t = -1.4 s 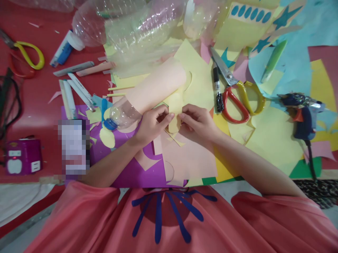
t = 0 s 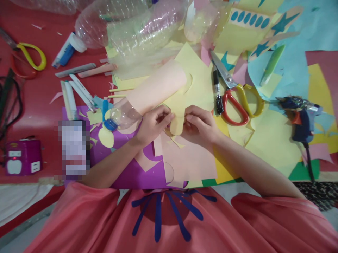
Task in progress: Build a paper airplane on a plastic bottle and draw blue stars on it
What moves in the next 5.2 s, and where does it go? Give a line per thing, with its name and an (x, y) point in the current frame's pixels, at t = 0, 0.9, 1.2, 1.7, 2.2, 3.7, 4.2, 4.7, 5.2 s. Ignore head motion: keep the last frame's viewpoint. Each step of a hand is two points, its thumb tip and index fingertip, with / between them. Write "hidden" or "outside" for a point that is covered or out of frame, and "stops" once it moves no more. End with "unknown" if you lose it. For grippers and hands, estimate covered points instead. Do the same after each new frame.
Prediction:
small yellow paper cutout: (177, 119) (172, 112) (173, 113) (179, 123) (177, 120) (179, 115) (178, 122) (178, 118) (178, 118)
left hand: (178, 115)/(168, 121) (175, 113)/(167, 116) (174, 111)/(168, 105) (176, 119)/(175, 118) (179, 121)/(169, 114) (183, 120)/(164, 129) (177, 122)/(163, 130) stops
right hand: (182, 117)/(183, 122) (177, 125)/(175, 111) (177, 123)/(176, 110) (179, 119)/(179, 117) (178, 121)/(184, 106) (183, 112)/(186, 118) (185, 112)/(187, 118) (176, 120)/(188, 126) (176, 119)/(186, 125)

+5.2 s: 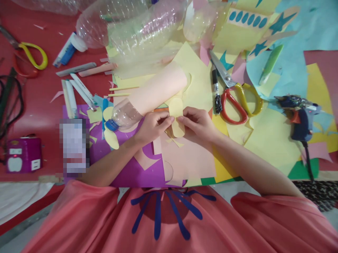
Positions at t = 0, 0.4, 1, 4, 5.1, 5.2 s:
small yellow paper cutout: (177, 117) (177, 117) (175, 118) (179, 125) stops
left hand: (175, 118)/(164, 128) (176, 117)/(166, 127) (180, 120)/(168, 125) (181, 123)/(178, 121) (178, 119)/(174, 117) (179, 119)/(174, 117)
right hand: (175, 118)/(185, 124) (178, 114)/(186, 124) (176, 121)/(184, 126) (181, 122)/(188, 125) (177, 117)/(187, 123) (175, 119)/(187, 123)

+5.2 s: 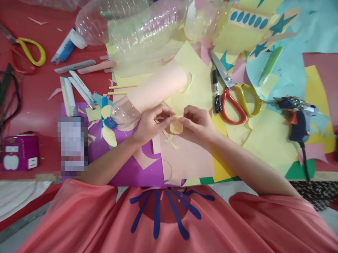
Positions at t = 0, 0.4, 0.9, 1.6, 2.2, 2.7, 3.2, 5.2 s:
small yellow paper cutout: (176, 124) (178, 123) (177, 124) (176, 124) (177, 114) stops
left hand: (179, 118)/(174, 117) (180, 120)/(174, 117) (179, 119)/(175, 118) (177, 118)/(171, 115) (182, 123)/(169, 124) (181, 120)/(172, 123) (182, 121)/(168, 126) (184, 124)/(171, 127)
right hand: (175, 118)/(186, 122) (176, 118)/(186, 121) (176, 117)/(186, 122) (177, 119)/(186, 124) (177, 120)/(179, 122) (175, 119)/(179, 120) unknown

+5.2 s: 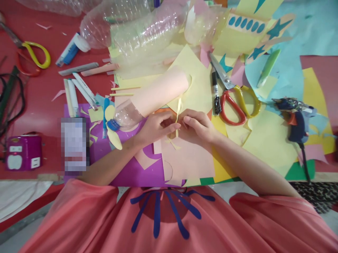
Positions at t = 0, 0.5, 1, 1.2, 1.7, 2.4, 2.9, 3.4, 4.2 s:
small yellow paper cutout: (178, 116) (179, 116) (177, 122) (178, 126) (174, 127) (176, 120) stops
left hand: (184, 125)/(171, 128) (177, 119)/(166, 128) (178, 121)/(176, 123) (176, 121)/(179, 123) (173, 119)/(179, 122) (179, 120)/(176, 118) (179, 119)/(176, 118) (177, 117)/(177, 119) (181, 120)/(176, 121)

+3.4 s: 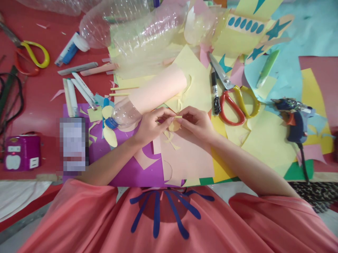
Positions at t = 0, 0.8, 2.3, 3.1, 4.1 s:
plastic bottle wrapped in peach paper: (150, 96) (150, 96) (150, 96) (150, 96) (163, 97)
left hand: (177, 117)/(176, 119) (181, 120)/(175, 121) (179, 116)/(174, 121) (179, 118)/(175, 123) (152, 121)/(167, 108)

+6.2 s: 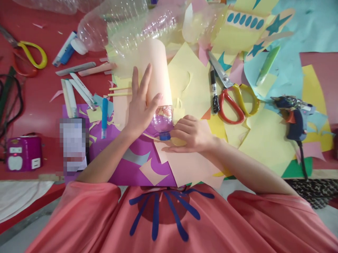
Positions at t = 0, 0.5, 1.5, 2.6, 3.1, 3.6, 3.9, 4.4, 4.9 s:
plastic bottle wrapped in peach paper: (157, 88) (165, 84) (171, 104) stops
blue hot glue gun: (295, 115) (295, 115) (295, 115) hidden hidden hidden (239, 39) (227, 50) (226, 50)
left hand: (160, 97)/(150, 66) (158, 101)/(158, 74) (168, 112)/(165, 89) (174, 119)/(175, 92) (174, 119)/(175, 92) (176, 120)/(177, 91) (178, 125)/(178, 91) stops
right hand: (167, 149)/(173, 140) (174, 138)/(172, 140) (174, 140)/(169, 109) unknown

